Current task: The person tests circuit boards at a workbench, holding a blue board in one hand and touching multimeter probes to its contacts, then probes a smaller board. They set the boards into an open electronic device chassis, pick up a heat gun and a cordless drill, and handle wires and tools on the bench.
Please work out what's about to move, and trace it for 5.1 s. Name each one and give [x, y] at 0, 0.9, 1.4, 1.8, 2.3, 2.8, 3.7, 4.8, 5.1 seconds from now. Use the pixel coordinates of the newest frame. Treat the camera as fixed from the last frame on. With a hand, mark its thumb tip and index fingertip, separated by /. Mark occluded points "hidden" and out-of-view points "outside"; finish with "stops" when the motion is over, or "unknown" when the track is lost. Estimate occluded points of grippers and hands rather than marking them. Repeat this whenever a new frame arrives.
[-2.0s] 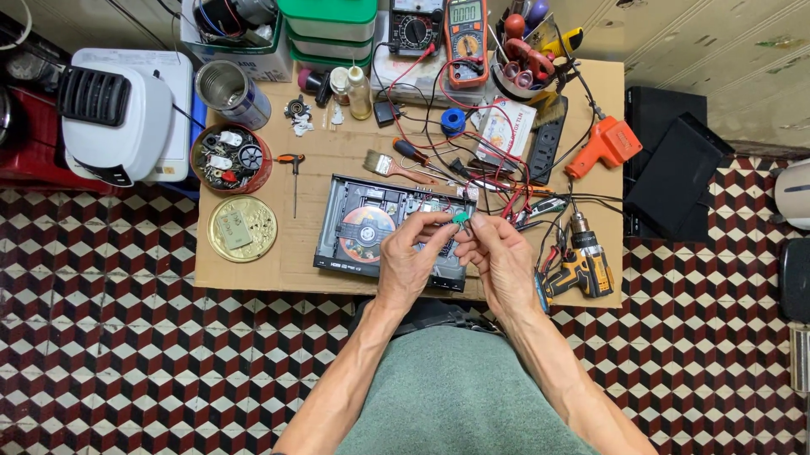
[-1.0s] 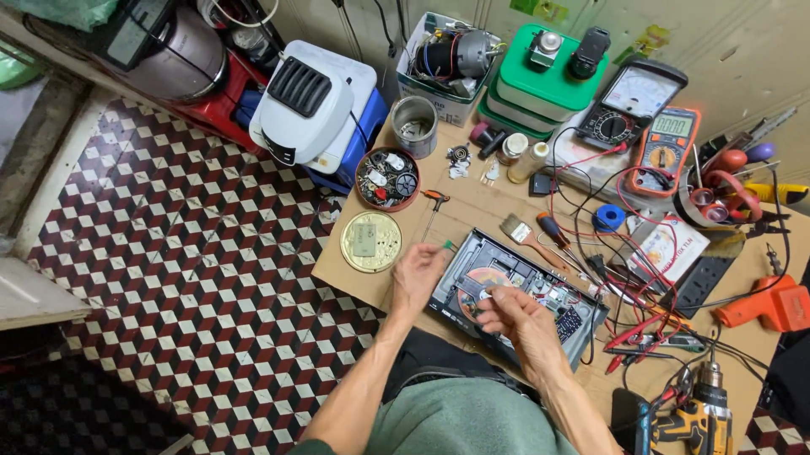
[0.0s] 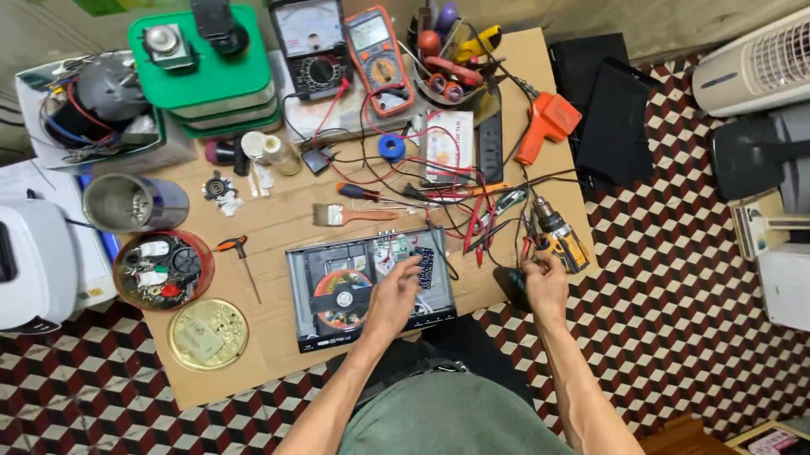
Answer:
long black power cord: [521, 240] [558, 232] [537, 341] [528, 365] [507, 353] [505, 330] [489, 287] [473, 281] [482, 279]
left hand: [413, 280]/[415, 261] [542, 300]/[538, 302] [556, 316]/[568, 326] [538, 367]/[552, 380] [530, 376]/[523, 377] [521, 372]/[517, 376] [493, 361]/[506, 367] [489, 367]/[488, 375] [521, 367]/[511, 365]
right hand: [524, 264]/[529, 255] [588, 185]/[579, 187] [574, 362]/[533, 369] [543, 440]/[536, 436] [557, 448]/[567, 449] [537, 324]/[526, 319] [517, 224]/[505, 228] [499, 193]/[496, 195] [499, 199]/[495, 201]

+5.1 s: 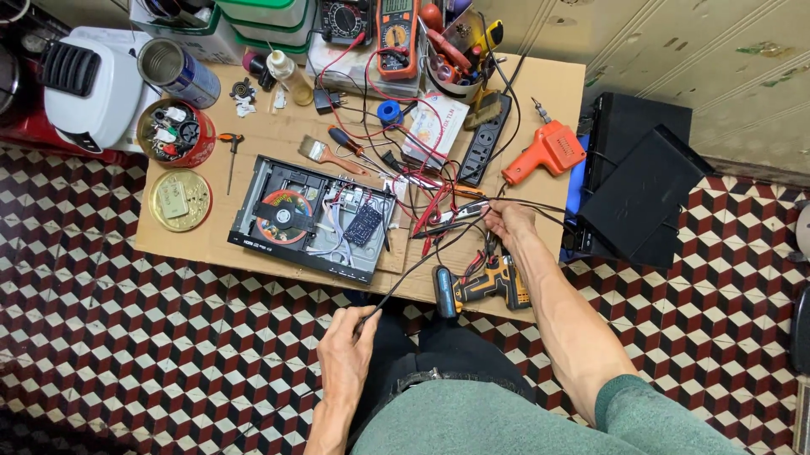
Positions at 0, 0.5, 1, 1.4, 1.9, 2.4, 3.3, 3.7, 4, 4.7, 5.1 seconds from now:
long black power cord: [428, 257] [435, 253] [422, 250] [450, 252] [435, 243] [443, 251] [448, 250] [456, 251] [458, 252] [465, 256] [454, 247]
left hand: [377, 317]/[370, 310] [385, 318]/[394, 325] [359, 289]/[362, 295] [400, 306]/[403, 320] [381, 290]/[381, 298] [393, 286]/[400, 306] [395, 294]/[393, 300] [413, 303]/[423, 316] [420, 308]/[417, 313] [422, 306]/[415, 308] [408, 294]/[420, 306]
right hand: [493, 200]/[489, 201] [495, 200]/[491, 199] [500, 195]/[495, 196] [504, 192]/[500, 191] [508, 193]/[503, 192] [507, 194]/[501, 194] [506, 193]/[498, 194] [505, 192]/[499, 193] [503, 189]/[497, 193] [500, 207]/[501, 216] [503, 202]/[497, 200]

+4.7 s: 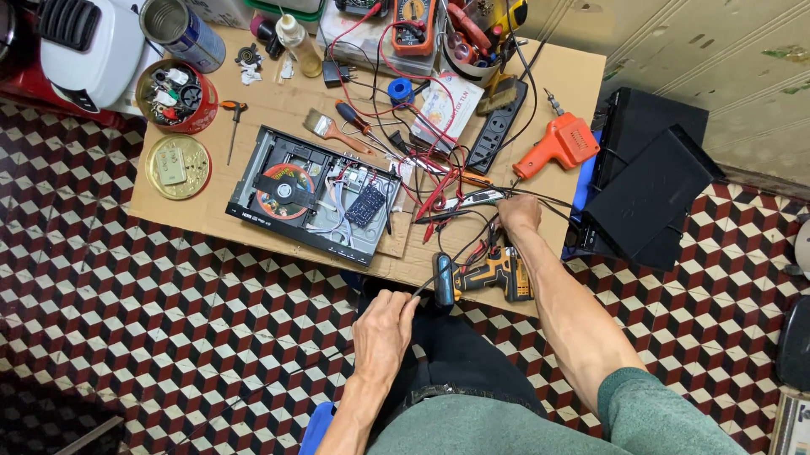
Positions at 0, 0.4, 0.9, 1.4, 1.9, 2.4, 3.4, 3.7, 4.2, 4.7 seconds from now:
long black power cord: [462, 250] [452, 240] [445, 241] [470, 264] [460, 266] [472, 265] [463, 261] [469, 268] [477, 278] [479, 275]
left hand: [415, 299]/[408, 300] [401, 286]/[413, 298] [412, 271]/[426, 283] [440, 283]/[457, 293] [404, 298]/[398, 290] [413, 302]/[428, 318] [404, 282]/[397, 273] [408, 287]/[409, 288] [443, 286]/[446, 302] [372, 299]/[374, 287]
right hand: [501, 202]/[501, 211] [505, 197]/[498, 194] [458, 228]/[438, 228] [458, 267]/[455, 277] [515, 233]/[506, 239] [530, 229]/[521, 231] [521, 240]/[513, 242] [529, 238]/[521, 241] [476, 276]/[466, 273] [573, 247]/[564, 256]

